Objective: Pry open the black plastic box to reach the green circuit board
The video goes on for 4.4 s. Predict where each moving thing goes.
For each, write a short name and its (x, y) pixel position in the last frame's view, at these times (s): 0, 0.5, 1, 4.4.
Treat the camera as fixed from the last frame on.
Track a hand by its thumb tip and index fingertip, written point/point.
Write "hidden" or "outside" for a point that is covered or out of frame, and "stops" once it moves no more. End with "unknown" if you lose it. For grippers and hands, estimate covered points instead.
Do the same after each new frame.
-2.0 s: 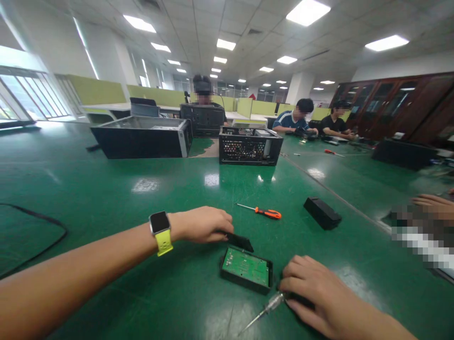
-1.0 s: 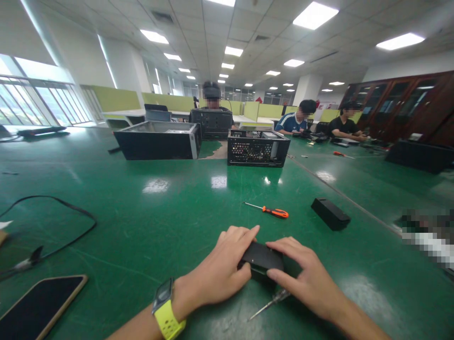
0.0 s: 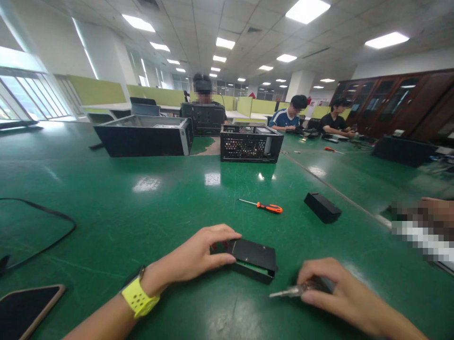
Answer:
black plastic box lid: (252, 253) (254, 257) (254, 259) (98, 215)
black box base with green circuit board: (251, 271) (253, 272) (252, 274) (256, 262)
clear-handled tester screwdriver: (295, 291) (303, 276) (301, 276) (293, 265)
left hand: (239, 260)/(248, 240) (237, 257)/(245, 243) (235, 266)/(242, 245) (118, 224)/(126, 205)
right hand: (298, 293)/(301, 297) (307, 279)/(317, 290) (296, 272)/(301, 285) (308, 282)/(305, 258)

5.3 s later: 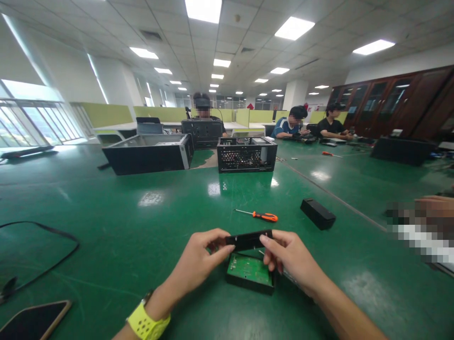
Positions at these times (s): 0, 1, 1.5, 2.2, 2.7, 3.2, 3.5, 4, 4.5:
black plastic box lid: (249, 240) (245, 248) (245, 266) (381, 243) (383, 245) (381, 248) stops
black box base with green circuit board: (250, 273) (248, 270) (246, 280) (375, 252) (375, 255) stops
orange-handled screwdriver: (260, 215) (260, 215) (260, 215) (260, 215) (260, 215) (260, 215) (260, 215) (259, 216) (272, 239)
closed black plastic box: (318, 213) (318, 213) (318, 213) (318, 213) (318, 213) (318, 213) (283, 212) (202, 273) (212, 289)
left hand: (235, 247)/(234, 245) (242, 261)/(237, 236) (215, 228)/(218, 224) (208, 224)/(211, 223) (203, 235)/(205, 234) (181, 271)/(182, 263) (180, 280)/(181, 258) (198, 284)/(200, 264) (210, 301)/(211, 275)
right hand: (260, 236)/(258, 246) (245, 280)/(244, 246) (247, 292)/(245, 260) (376, 253)/(386, 247) (379, 252)/(388, 253) unknown

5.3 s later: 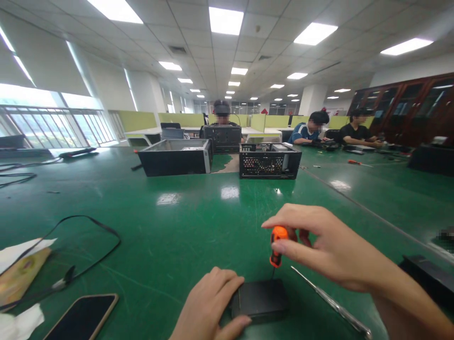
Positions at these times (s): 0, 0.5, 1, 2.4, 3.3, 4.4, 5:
clear-handled tester screwdriver: (331, 301) (331, 301) (331, 301) (331, 301) (331, 301) (344, 314) (343, 317)
orange-handled screwdriver: (277, 251) (292, 250) (290, 246) (283, 268) (294, 223) (303, 256) (303, 256)
closed black plastic box: (260, 300) (264, 293) (267, 296) (264, 305) (264, 302) (283, 303) (302, 311)
right hand: (272, 244)/(271, 243) (279, 243)/(272, 229) (281, 231)/(292, 243) (271, 245)/(283, 258) (295, 222)/(298, 225) (348, 314)/(348, 322) (322, 305)/(320, 317)

